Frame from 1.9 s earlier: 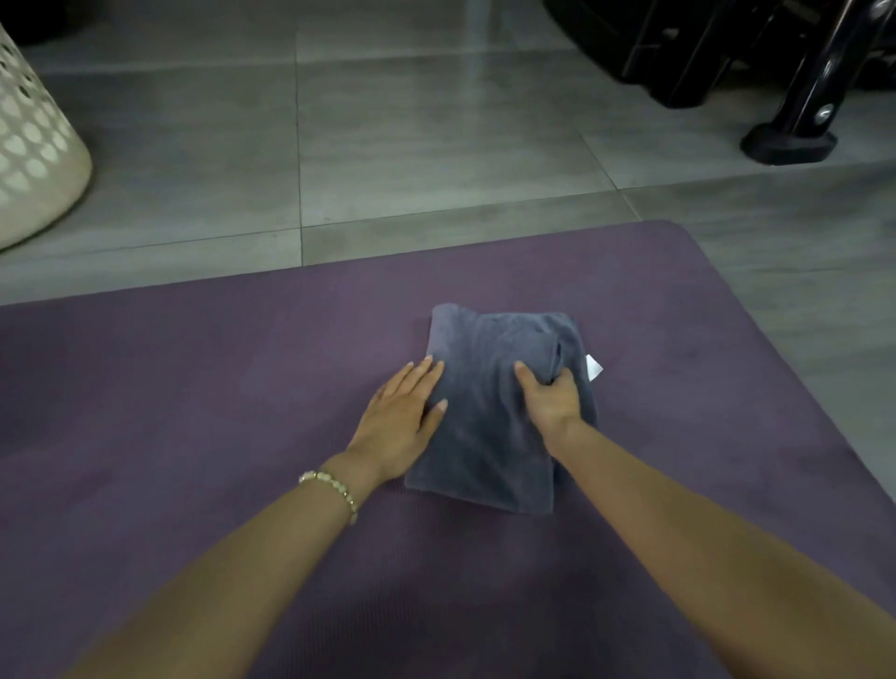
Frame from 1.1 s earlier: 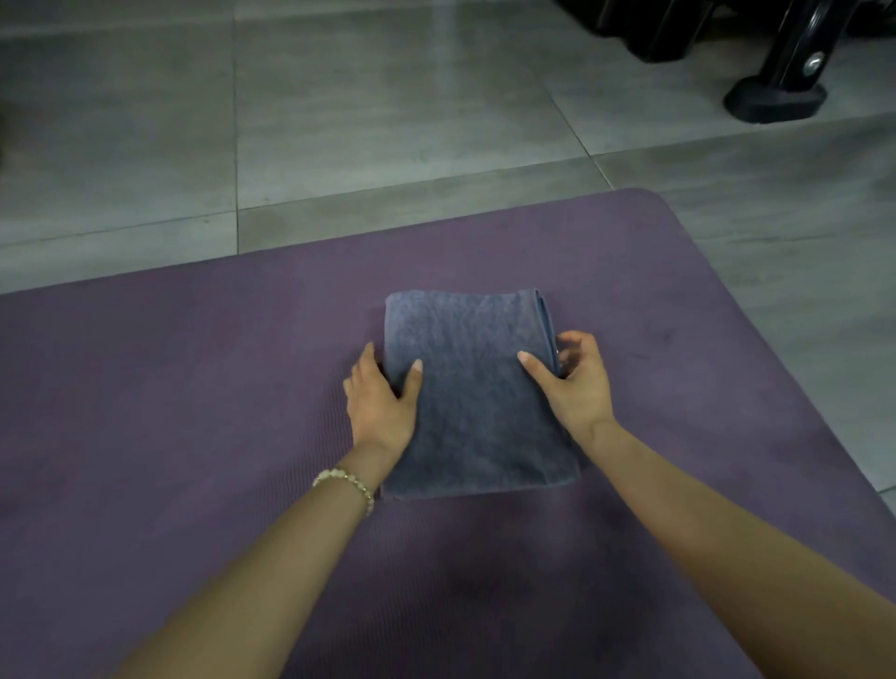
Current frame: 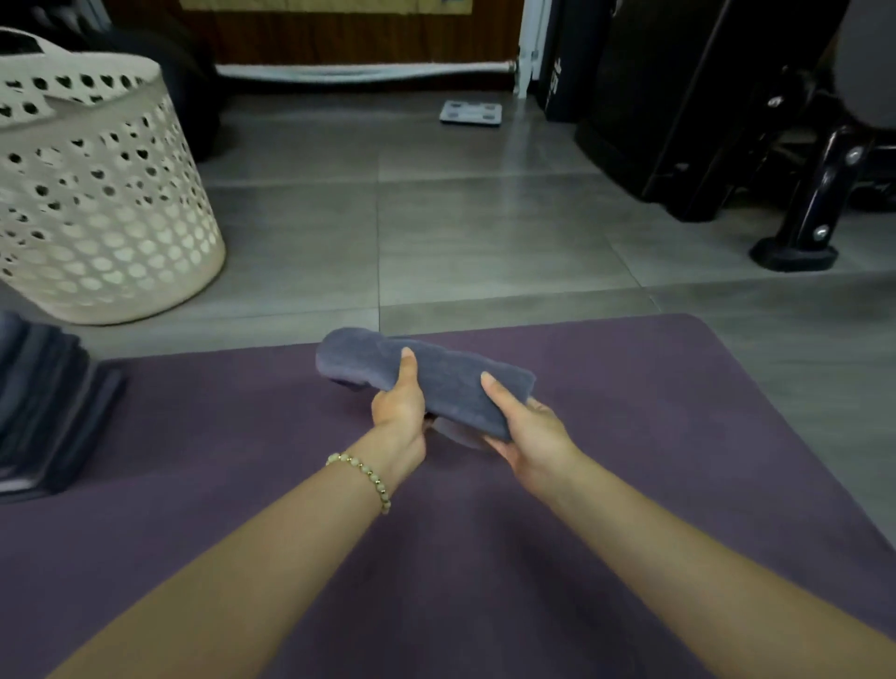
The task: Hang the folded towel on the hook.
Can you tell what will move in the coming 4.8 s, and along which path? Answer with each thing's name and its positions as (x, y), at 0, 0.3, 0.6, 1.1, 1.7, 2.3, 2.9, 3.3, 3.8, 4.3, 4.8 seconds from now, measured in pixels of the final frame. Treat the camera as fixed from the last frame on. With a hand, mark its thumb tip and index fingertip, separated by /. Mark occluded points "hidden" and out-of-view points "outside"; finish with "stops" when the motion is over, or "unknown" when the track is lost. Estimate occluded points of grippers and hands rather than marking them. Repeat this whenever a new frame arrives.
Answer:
plain gray towel: (434, 381) (506, 303) outside hidden hidden outside outside outside outside outside outside
left hand: (417, 347)/(430, 376) (286, 298)/(333, 343) outside unknown
right hand: (479, 380)/(476, 384) (486, 234)/(516, 260) unknown

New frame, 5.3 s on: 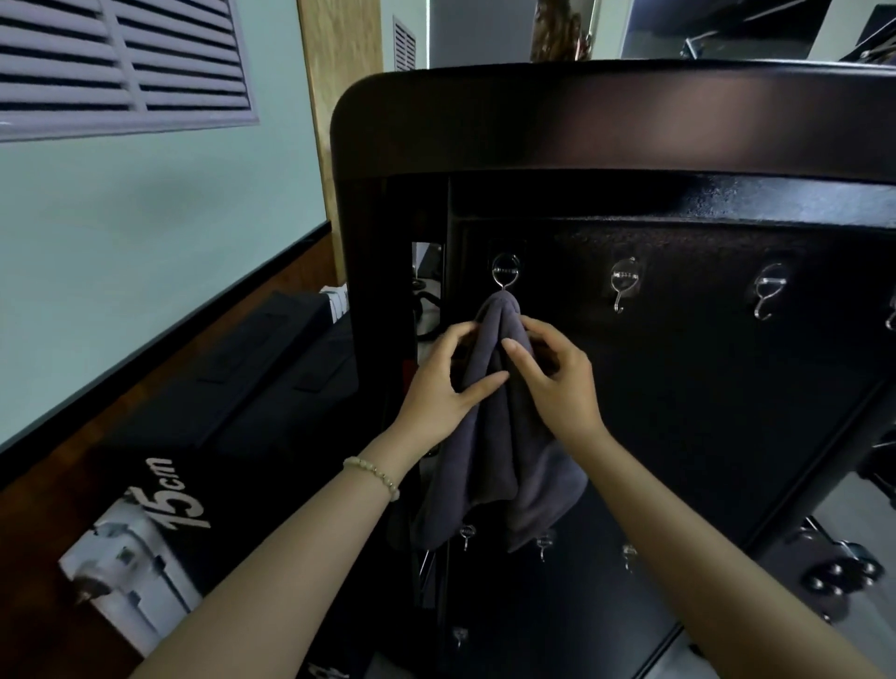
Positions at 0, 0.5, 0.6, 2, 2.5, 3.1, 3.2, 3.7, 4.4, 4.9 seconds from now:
plain gray towel: (501, 434) (478, 400) stops
left hand: (507, 371)/(488, 326) (461, 525)/(450, 476) (487, 579)/(477, 526) unknown
right hand: (509, 342)/(511, 316) (610, 498)/(623, 445) (669, 577)/(685, 512) unknown

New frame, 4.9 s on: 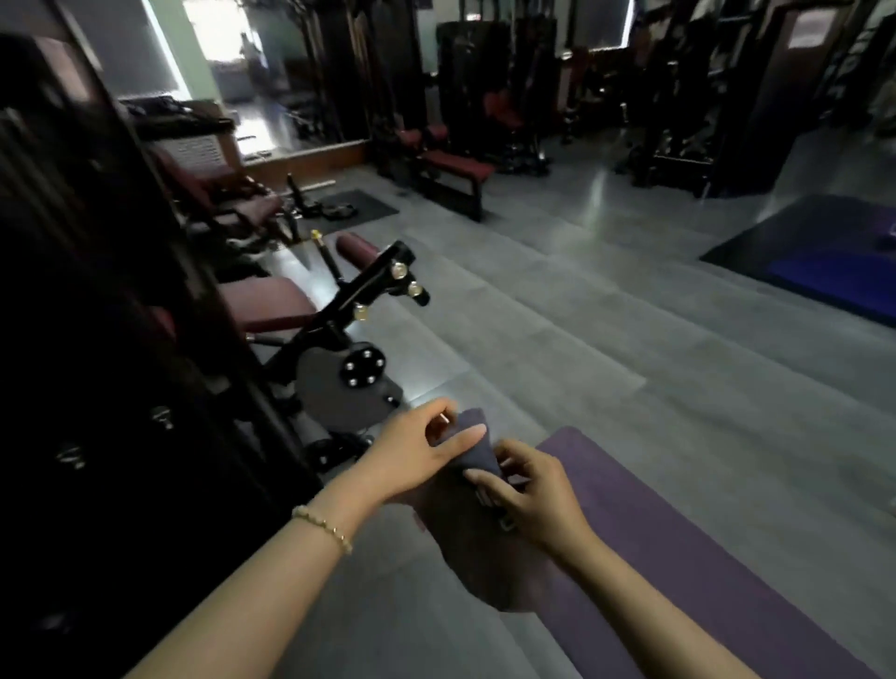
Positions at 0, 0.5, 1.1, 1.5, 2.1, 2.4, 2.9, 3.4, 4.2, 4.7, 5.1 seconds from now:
gray towel with white logo: (479, 521) outside outside outside outside outside outside outside outside outside outside
left hand: (485, 429)/(460, 437) outside outside outside outside outside outside outside outside outside outside
right hand: (463, 467)/(479, 471) outside outside outside outside outside outside outside outside outside outside

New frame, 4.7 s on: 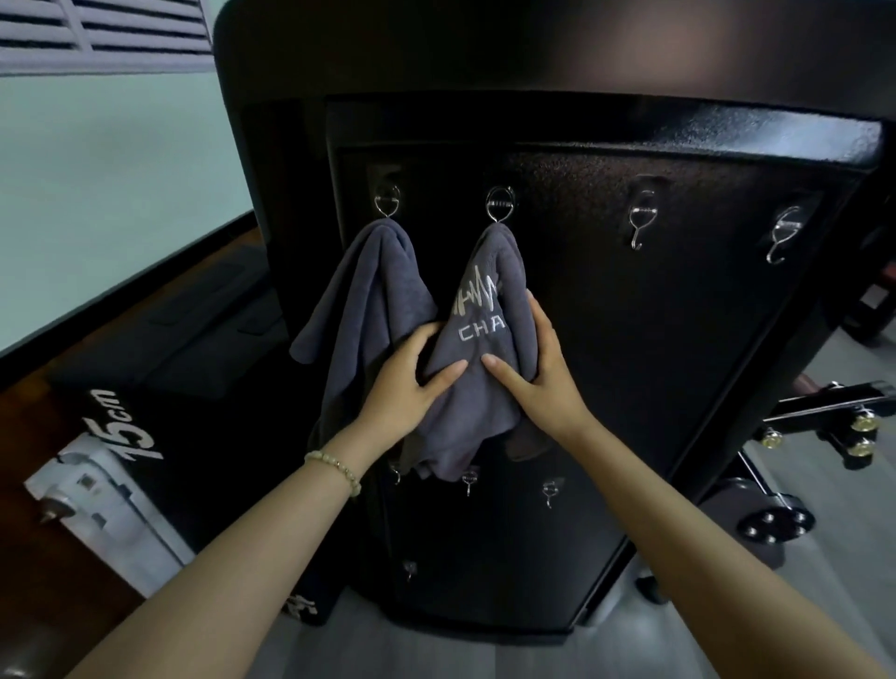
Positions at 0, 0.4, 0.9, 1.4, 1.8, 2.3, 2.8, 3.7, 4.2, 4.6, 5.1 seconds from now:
left hand: (465, 360)/(450, 326) (488, 455)/(490, 403) outside outside unknown
right hand: (483, 358)/(521, 294) (590, 450)/(613, 391) outside unknown

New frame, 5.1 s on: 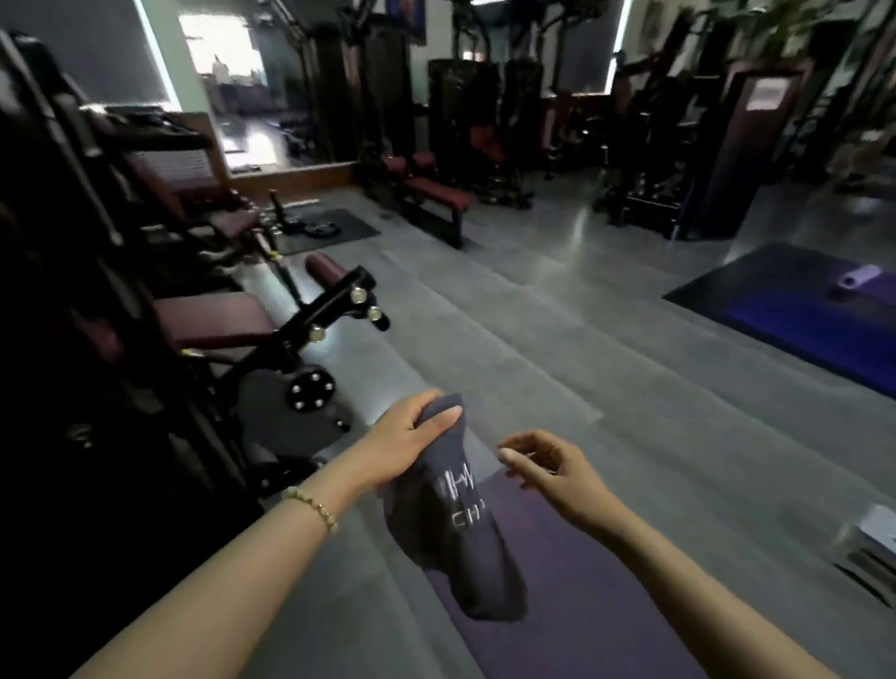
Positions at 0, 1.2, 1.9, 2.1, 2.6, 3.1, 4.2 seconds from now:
gray towel with white logo: (455, 515) outside outside outside outside outside outside
left hand: (464, 407)/(444, 429) outside outside outside outside outside outside
right hand: (500, 456)/(500, 455) outside outside outside outside outside outside

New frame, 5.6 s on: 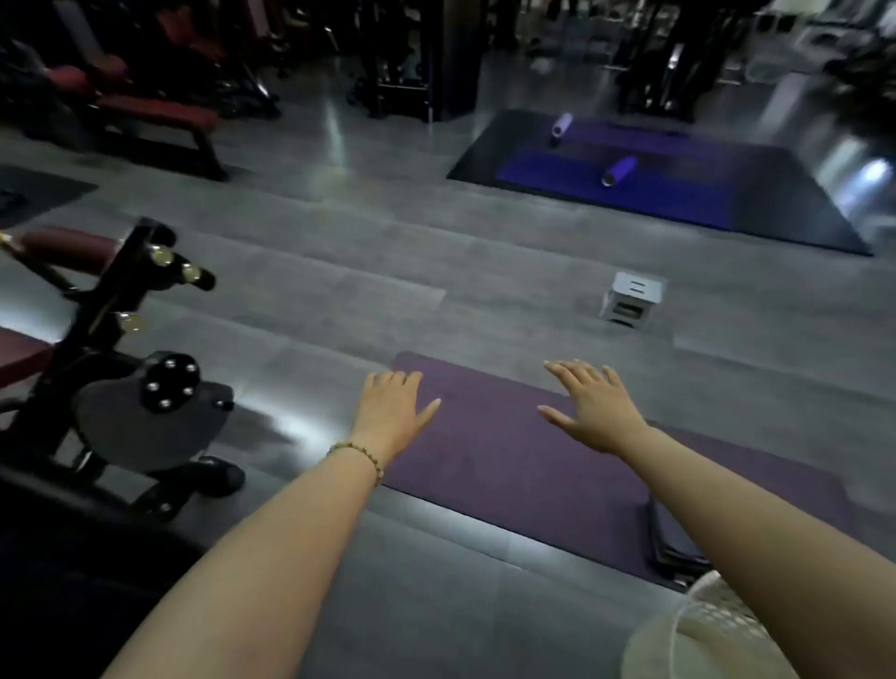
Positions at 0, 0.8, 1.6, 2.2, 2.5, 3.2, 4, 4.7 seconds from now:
plain gray towel: (675, 532) (675, 532) (675, 532) (702, 543) (692, 512) (624, 355) (327, 445) outside
left hand: (438, 396)/(418, 371) (694, 395)/(686, 379) (680, 481)/(667, 470) (682, 510)/(674, 504) (699, 486)/(697, 485) (661, 318)/(661, 316) (260, 373)/(247, 403) outside
right hand: (535, 404)/(545, 359) (777, 455)/(806, 443) (699, 504)/(710, 507) (693, 522)/(697, 524) (715, 513)/(719, 514) (659, 328)/(649, 324) (295, 411)/(317, 413) outside

